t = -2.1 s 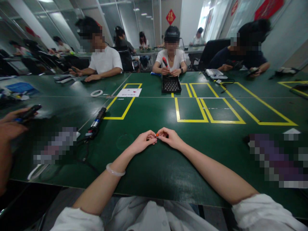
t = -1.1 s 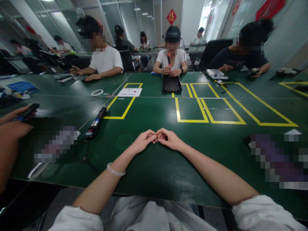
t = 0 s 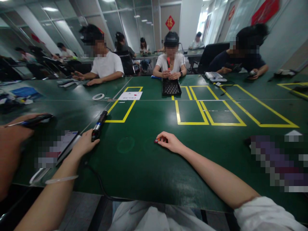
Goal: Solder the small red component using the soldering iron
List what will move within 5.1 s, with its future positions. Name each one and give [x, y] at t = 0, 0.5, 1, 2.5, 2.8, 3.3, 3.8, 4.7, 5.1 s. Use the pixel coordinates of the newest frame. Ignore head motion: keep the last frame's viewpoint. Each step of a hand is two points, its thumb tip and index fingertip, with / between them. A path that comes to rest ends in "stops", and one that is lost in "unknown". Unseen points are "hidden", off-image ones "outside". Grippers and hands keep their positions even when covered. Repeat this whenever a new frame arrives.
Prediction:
black corded soldering tool with blue label: [99, 126] [112, 127] [153, 126] [156, 125] [141, 125] [102, 127] [99, 127] [97, 129] [97, 129]
left hand: [99, 139]/[95, 133] [116, 139]/[110, 130] [155, 143]/[152, 128] [155, 140]/[153, 128] [138, 140]/[137, 128] [101, 139]/[98, 130] [97, 135]/[93, 137] [160, 137]/[161, 136] [159, 138]/[159, 140]

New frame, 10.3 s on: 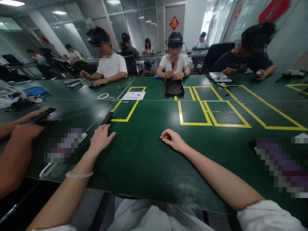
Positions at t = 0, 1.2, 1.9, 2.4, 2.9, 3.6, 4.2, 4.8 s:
black corded soldering tool with blue label: [104, 123] [148, 127] [157, 128] stops
left hand: [116, 133]/[111, 126] [151, 141]/[146, 130] [163, 144]/[158, 131] [162, 144]/[157, 131] [162, 143]/[157, 131] [162, 144]/[157, 132] stops

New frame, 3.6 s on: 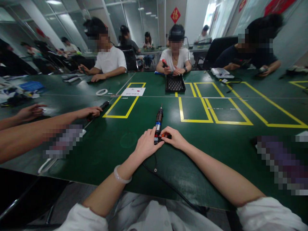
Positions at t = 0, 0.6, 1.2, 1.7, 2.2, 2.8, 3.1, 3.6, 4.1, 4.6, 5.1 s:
black corded soldering tool with blue label: [158, 125] [158, 126] [159, 126] [158, 125] [159, 123] [124, 125] [105, 123] [95, 123] stops
left hand: [163, 141]/[157, 128] [162, 141]/[157, 128] [163, 143]/[158, 128] [163, 139]/[157, 127] [162, 137]/[158, 126] [123, 137]/[121, 126] [105, 135]/[102, 126] [93, 133]/[91, 133] [159, 131]/[161, 129] [164, 134]/[163, 137] [163, 134]/[161, 134]

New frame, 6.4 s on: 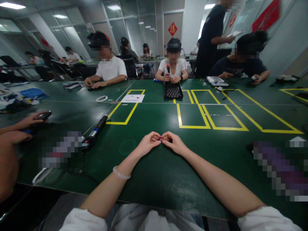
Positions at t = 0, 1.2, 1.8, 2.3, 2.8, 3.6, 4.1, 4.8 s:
black corded soldering tool with blue label: [95, 131] [95, 131] [95, 131] [95, 131] [113, 130] [139, 129] [158, 130] [159, 131]
left hand: [162, 142]/[161, 138] [161, 141]/[160, 138] [161, 141]/[161, 139] [121, 134]/[119, 127] unknown
right hand: [163, 141]/[161, 138] [162, 141]/[162, 139] [162, 141]/[162, 139] [162, 142]/[163, 140] [161, 144]/[161, 142] [161, 147]/[161, 145] [166, 144]/[166, 142] [164, 145]/[163, 144]

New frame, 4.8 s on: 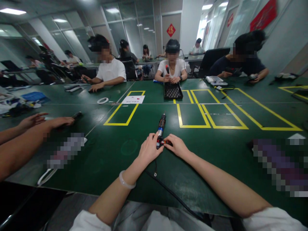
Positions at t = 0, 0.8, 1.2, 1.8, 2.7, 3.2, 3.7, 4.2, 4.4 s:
black corded soldering tool with blue label: [160, 131] [160, 130] [158, 130] [122, 134] [101, 136] stops
left hand: [162, 146]/[160, 133] [163, 144]/[159, 132] [158, 144]/[158, 132] [120, 147]/[119, 135] [127, 138]/[127, 137] [167, 145]/[165, 141] stops

